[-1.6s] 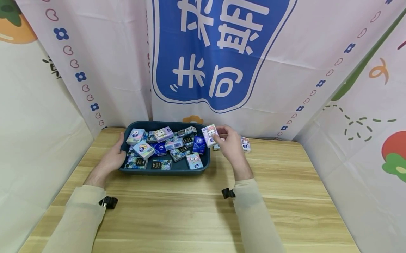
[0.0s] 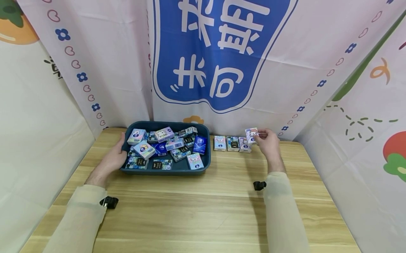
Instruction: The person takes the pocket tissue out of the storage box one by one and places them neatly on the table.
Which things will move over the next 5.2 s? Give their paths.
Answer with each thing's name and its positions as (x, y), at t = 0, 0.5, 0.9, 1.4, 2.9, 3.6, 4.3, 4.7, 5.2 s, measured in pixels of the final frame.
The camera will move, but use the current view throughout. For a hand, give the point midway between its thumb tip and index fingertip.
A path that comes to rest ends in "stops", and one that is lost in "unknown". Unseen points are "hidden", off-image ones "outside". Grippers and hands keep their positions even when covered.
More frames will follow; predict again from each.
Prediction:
pink and white cartoon tissue pack: (252, 136) (256, 140) (257, 142) stops
right hand: (250, 134) (254, 137) (255, 140) (255, 142) (245, 145) (244, 143) (216, 137) (199, 141) (180, 146)

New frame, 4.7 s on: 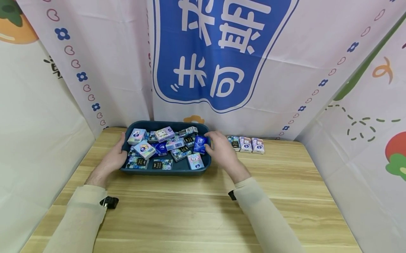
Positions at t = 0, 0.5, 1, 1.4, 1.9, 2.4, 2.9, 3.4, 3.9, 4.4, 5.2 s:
right hand: (199, 140) (181, 146) (164, 154) (156, 158) (154, 162) (153, 162) (153, 162) (153, 162) (154, 160) (154, 159) (156, 156)

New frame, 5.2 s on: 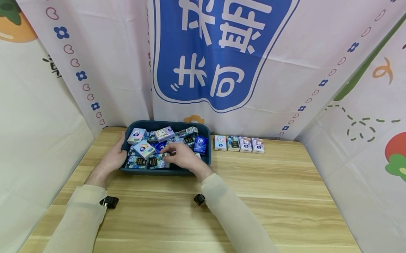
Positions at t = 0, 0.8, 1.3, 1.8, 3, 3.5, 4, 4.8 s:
dark blue floral tissue pack: (157, 162) (184, 146) (201, 141) (218, 136) (253, 132) (263, 136) (271, 139) (270, 145)
right hand: (156, 156) (183, 143) (201, 138) (218, 134) (254, 133) (264, 137) (270, 139) (268, 146)

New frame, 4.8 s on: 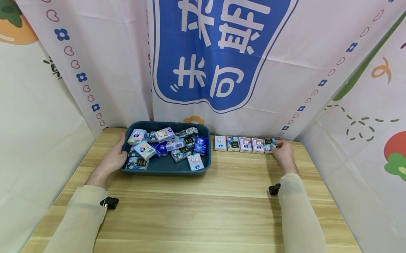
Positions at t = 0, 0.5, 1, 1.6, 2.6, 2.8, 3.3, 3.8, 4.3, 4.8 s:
right hand: (268, 146) (270, 148) (270, 146) (250, 138) (203, 137) (194, 139) (181, 145) (175, 147) (174, 146) (173, 150)

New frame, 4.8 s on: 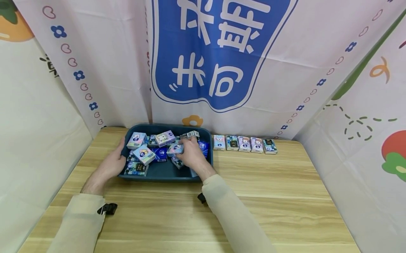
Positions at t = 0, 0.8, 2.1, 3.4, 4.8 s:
light blue cartoon tissue pack: (175, 149) (179, 156) (207, 142) (223, 155) (219, 158)
right hand: (172, 149) (176, 151) (204, 140) (220, 152) (218, 153)

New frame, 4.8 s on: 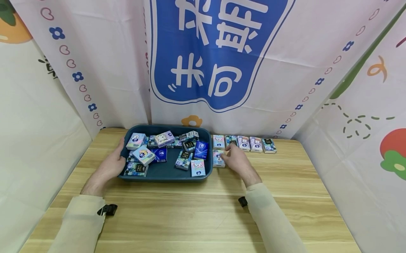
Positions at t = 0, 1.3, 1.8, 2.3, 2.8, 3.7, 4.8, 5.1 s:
dark blue floral tissue pack: (184, 160) (184, 160) (183, 159) (180, 159) (177, 158) (178, 157) (188, 149) (198, 146)
right hand: (218, 152) (183, 151) (177, 156) (172, 158) (170, 159) (170, 156) (179, 151) (189, 147)

